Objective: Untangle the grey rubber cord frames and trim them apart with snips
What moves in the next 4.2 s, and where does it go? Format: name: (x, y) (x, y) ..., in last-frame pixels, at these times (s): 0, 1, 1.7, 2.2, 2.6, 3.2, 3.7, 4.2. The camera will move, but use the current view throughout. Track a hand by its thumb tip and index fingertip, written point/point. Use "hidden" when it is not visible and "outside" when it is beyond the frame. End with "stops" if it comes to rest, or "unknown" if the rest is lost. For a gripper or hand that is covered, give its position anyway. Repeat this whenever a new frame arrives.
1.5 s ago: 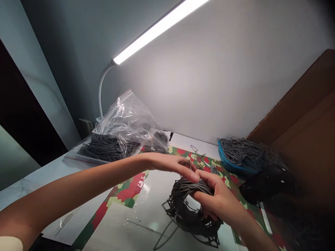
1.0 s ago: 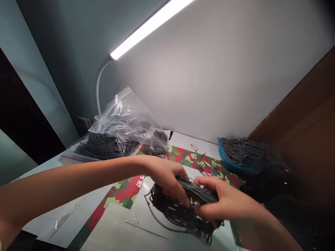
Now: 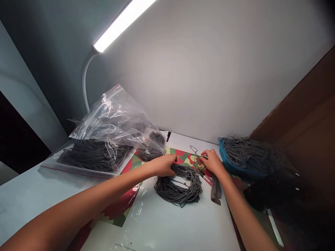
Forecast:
left hand: (179, 170)/(179, 165) (170, 171)/(178, 166) (172, 168)/(171, 171) (174, 164)/(173, 167) (173, 168)/(174, 169) (178, 161)/(179, 165) (179, 166)/(178, 171) (184, 168)/(179, 172)
right hand: (198, 154)/(199, 151) (191, 179)/(189, 175) (179, 178)/(180, 173) (180, 166)/(177, 168) (182, 166)/(180, 168) (185, 165)/(183, 167) (187, 169)/(188, 172) (186, 181)/(187, 183)

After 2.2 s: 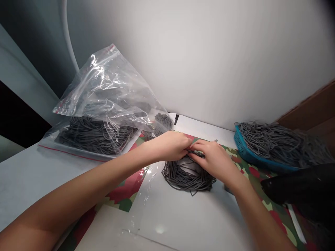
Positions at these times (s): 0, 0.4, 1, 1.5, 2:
left hand: (184, 150)/(183, 154) (184, 154)/(185, 156) (189, 147)/(191, 152) (190, 153)/(188, 158) (195, 155)/(190, 159)
right hand: (191, 153)/(187, 154) (194, 153)/(191, 155) (197, 152)/(194, 154) (200, 157)/(202, 160) (197, 169)/(198, 171)

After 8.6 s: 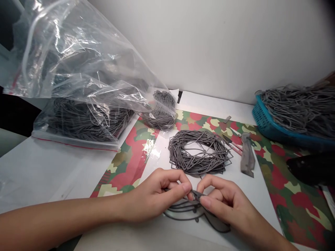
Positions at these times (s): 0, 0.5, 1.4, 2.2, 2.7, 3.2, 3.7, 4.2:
pink thread snips: (234, 144) (234, 144) (234, 144) (234, 144) (234, 144) (240, 142) (292, 122) (283, 140)
grey fabric strip: (247, 155) (247, 155) (247, 155) (247, 155) (247, 155) (250, 156) (276, 137) (245, 154)
left hand: (194, 184)/(188, 201) (195, 185)/(186, 205) (198, 198)/(188, 204) (192, 197)/(188, 195) (185, 205)/(188, 205) (185, 206)/(189, 209) stops
right hand: (199, 195)/(199, 198) (201, 192)/(201, 201) (195, 204)/(193, 205) (195, 196)/(194, 199) (239, 151)/(239, 152) (248, 146)/(254, 149) (289, 129)/(290, 127) (291, 127)/(283, 129)

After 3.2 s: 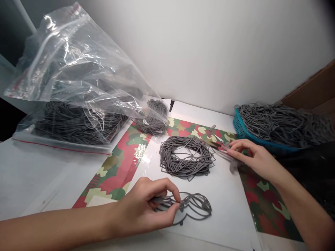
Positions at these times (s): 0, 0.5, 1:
pink thread snips: (221, 147) (256, 131) (252, 145)
grey fabric strip: (229, 159) (246, 143) (225, 157)
right hand: (227, 150)/(232, 154) (255, 137)/(255, 135) (256, 135)/(252, 137)

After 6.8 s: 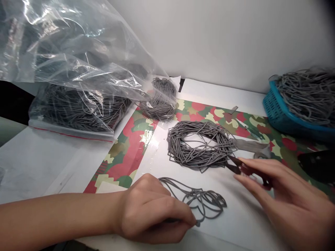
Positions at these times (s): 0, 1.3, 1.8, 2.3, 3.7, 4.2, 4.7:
small bunch of grey rubber cord frames: (193, 199) (202, 218) (198, 218) outside (182, 192) (184, 199) (182, 202)
pink thread snips: (248, 171) (235, 172) stops
left hand: (185, 211)/(200, 222) (195, 197)/(199, 190) (203, 234)/(195, 223) (169, 182)/(158, 187) (188, 198)/(176, 205) (185, 198)/(174, 210) (184, 203)/(175, 206)
right hand: (240, 177)/(243, 165) (194, 239)/(204, 224) (215, 236)/(219, 233) outside (186, 198)/(192, 194) (190, 203)/(194, 202) (195, 206)/(198, 210)

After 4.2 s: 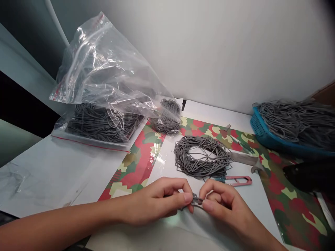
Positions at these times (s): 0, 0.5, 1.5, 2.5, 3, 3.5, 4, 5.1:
small bunch of grey rubber cord frames: (195, 200) (194, 202) (199, 207) (189, 198) (182, 206) (192, 209) stops
left hand: (198, 196)/(187, 210) (196, 202)/(188, 206) (196, 199)/(186, 218) (182, 174)/(167, 193) (197, 237)/(209, 203) (200, 208)/(187, 212) (193, 200)/(182, 206) (192, 215)/(184, 212)
right hand: (201, 202)/(202, 206) (205, 203)/(206, 212) (204, 202)/(213, 217) (219, 191)/(220, 212) (194, 215)/(201, 238) (199, 208)/(199, 218) (204, 204)/(206, 215) (201, 217)/(201, 224)

